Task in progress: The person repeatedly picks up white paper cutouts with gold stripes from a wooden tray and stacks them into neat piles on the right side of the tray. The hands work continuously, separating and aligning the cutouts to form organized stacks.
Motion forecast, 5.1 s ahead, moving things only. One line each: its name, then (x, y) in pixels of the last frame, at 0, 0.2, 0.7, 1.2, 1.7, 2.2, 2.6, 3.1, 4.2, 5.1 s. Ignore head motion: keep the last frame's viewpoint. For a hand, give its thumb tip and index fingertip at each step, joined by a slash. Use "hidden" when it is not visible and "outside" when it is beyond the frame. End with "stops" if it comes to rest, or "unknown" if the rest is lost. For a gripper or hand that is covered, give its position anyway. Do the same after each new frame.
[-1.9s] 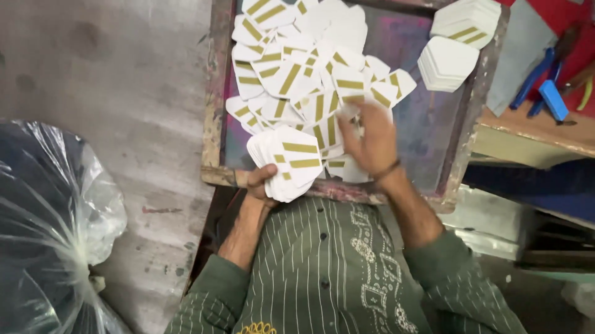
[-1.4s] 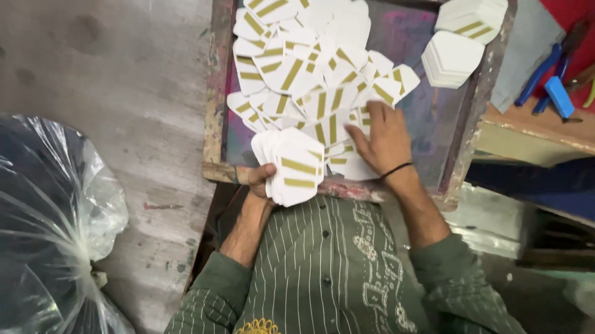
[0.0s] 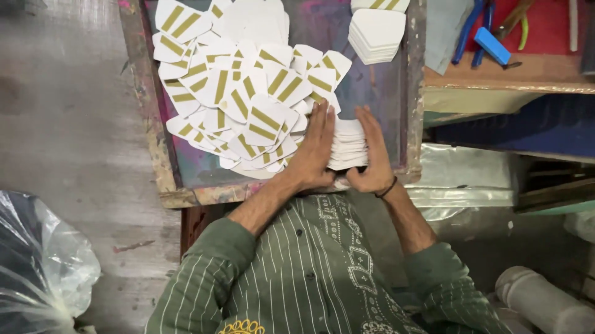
stack of white gold-striped cutouts: (348, 145) (346, 141) (344, 135) (378, 121) (382, 131) (372, 46) (386, 30) (392, 16) (391, 41) (391, 41)
short stack of white cutouts: (377, 35) (377, 35) (377, 35) (377, 35) (389, 17) outside hidden hidden hidden hidden
white cutout stack with gold-striped top: (381, 4) (381, 4) (381, 4) (381, 4) (381, 4) outside outside outside hidden hidden
loose bunch of gold-striped cutouts: hidden hidden hidden hidden hidden hidden hidden hidden (370, 114) (304, 87)
left hand: (333, 170)/(327, 107) (335, 165)/(327, 106) (338, 157)/(336, 105) (345, 108)/(365, 53) (367, 35)/(392, 19) (369, 11)/outside (407, 39)/outside (409, 13)/outside (274, 176)/(268, 164) (269, 172)/(254, 155)
right hand: (354, 162)/(363, 113) (350, 163)/(362, 112) (343, 154)/(348, 112) (382, 135)/(392, 99) (383, 136)/(401, 102) (381, 50)/(383, 10) (372, 44)/outside (397, 49)/outside (373, 125)/(376, 114) (312, 107)/(304, 79)

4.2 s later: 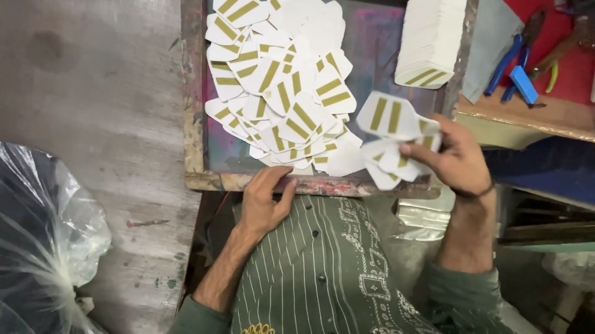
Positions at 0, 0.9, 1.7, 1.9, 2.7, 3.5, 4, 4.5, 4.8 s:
loose bunch of gold-striped cutouts: (398, 137) (343, 101) hidden hidden hidden hidden hidden hidden hidden
fanned stack of gold-striped cutouts: hidden hidden (264, 188) (258, 187) (253, 170) (252, 168) (255, 171) (253, 172) (257, 177)
white cutout with gold stripes: hidden hidden hidden hidden hidden (283, 122) (283, 136) (286, 130) (265, 140)
left hand: (292, 182)/(289, 169) (288, 177)/(276, 157) (249, 174)/(280, 155) (259, 185)/(263, 155) (236, 153)/(247, 133) (234, 152)/(249, 134) (239, 153)/(254, 137) (242, 155)/(255, 140) (242, 161)/(247, 143)
right hand: (399, 148)/(403, 138) (349, 123)/(344, 94) (290, 191)/(287, 182) (302, 135)/(296, 119) (278, 174)/(264, 166) (299, 150)/(286, 135) (307, 141)/(297, 134) (309, 150)/(294, 135) (269, 168)/(263, 149)

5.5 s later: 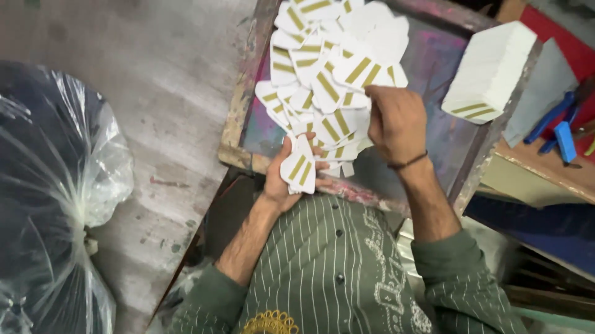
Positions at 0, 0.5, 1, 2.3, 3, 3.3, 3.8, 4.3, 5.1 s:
fanned stack of gold-striped cutouts: (299, 166) (296, 163) (298, 166) (304, 159) (305, 161) (301, 159) (306, 159) (306, 152) (302, 163)
left hand: (283, 140)/(313, 135) (286, 140)/(299, 136) (300, 147)/(304, 143) (309, 153)/(307, 127) (305, 148)/(306, 130) (299, 145)/(303, 125) (301, 142)/(316, 128) (301, 135)/(315, 122) (313, 172)/(305, 135)
right hand: (376, 106)/(368, 91) (319, 171)/(317, 155) (367, 93)/(368, 80) (355, 146)/(355, 133) (355, 128)/(352, 105) (348, 151)/(347, 140) (354, 151)/(353, 140) (351, 142)/(351, 124) (329, 144)/(329, 137)

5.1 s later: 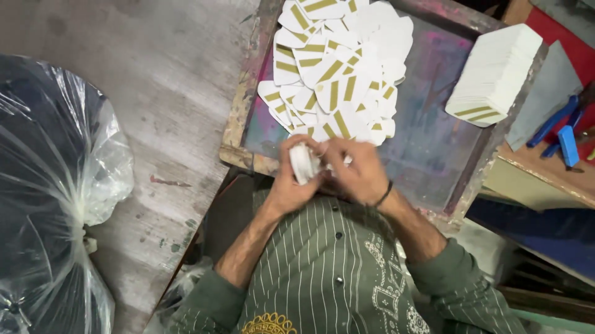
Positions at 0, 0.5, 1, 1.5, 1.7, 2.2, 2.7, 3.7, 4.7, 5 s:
fanned stack of gold-striped cutouts: (303, 162) (289, 164) (307, 160) (293, 160) (300, 166) (302, 166) (294, 164) (306, 165) (306, 165) (302, 157)
left hand: (314, 171)/(307, 135) (301, 160)/(296, 132) (314, 151)/(319, 131) (296, 147)/(303, 133) (298, 145)/(319, 141) (300, 149)/(318, 140) (299, 151)/(301, 133) (319, 168)/(316, 138) (311, 164)/(318, 133) (315, 151)/(316, 144)
right hand: (332, 144)/(331, 137) (349, 139)/(346, 122) (355, 140)/(353, 124) (349, 142)/(347, 118) (319, 191)/(310, 163) (348, 168)/(340, 145) (359, 142)/(357, 134) (327, 164)/(331, 145) (387, 133)/(390, 128) (342, 165)/(343, 155)

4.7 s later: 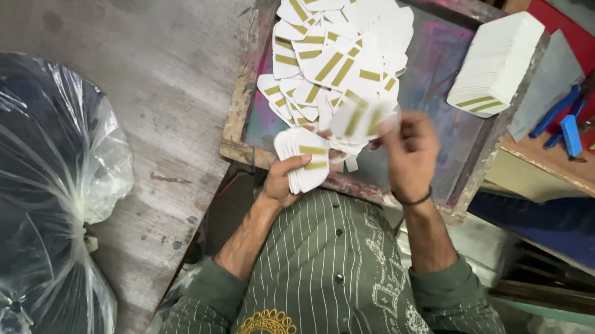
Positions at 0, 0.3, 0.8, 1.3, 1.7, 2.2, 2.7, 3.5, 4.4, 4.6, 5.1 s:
left hand: (309, 158)/(315, 128) (313, 145)/(313, 138) (307, 146)/(310, 131) (303, 143)/(302, 125) (310, 151)/(302, 129) (303, 143)/(305, 125) (306, 146)/(303, 125) (318, 154)/(320, 127) (323, 154)/(319, 123) (308, 141)/(313, 122) (311, 148)/(326, 135)
right hand: (385, 125)/(387, 120) (340, 159)/(340, 149) (369, 129)/(345, 110) (350, 157)/(336, 136) (368, 150)/(351, 134) (348, 104)/(342, 83) (401, 72)/(400, 61) (366, 142)/(357, 120) (378, 135)/(381, 138) (329, 146)/(325, 137) (357, 144)/(348, 131)

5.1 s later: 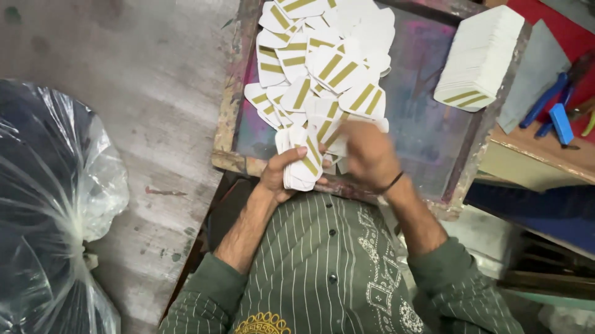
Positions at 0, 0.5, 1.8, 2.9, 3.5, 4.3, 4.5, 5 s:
fanned stack of gold-striped cutouts: (299, 158) (287, 154) (299, 162) (303, 156) (303, 154) (304, 161) (290, 159) (281, 148)
white cutout with gold stripes: hidden hidden hidden hidden (397, 94) (326, 151) hidden hidden
left hand: (303, 150)/(318, 137) (285, 138)/(296, 124) (311, 163)/(315, 137) (325, 166)/(312, 122) (317, 157)/(308, 122) (317, 164)/(319, 130) (287, 156)/(301, 126) (283, 142)/(293, 115)
right hand: (348, 144)/(338, 131) (330, 149)/(337, 126) (319, 154)/(317, 129) (325, 166)/(328, 177) (388, 108)/(386, 105) (341, 166)/(346, 158) (334, 113)/(339, 104) (334, 141)/(325, 122)

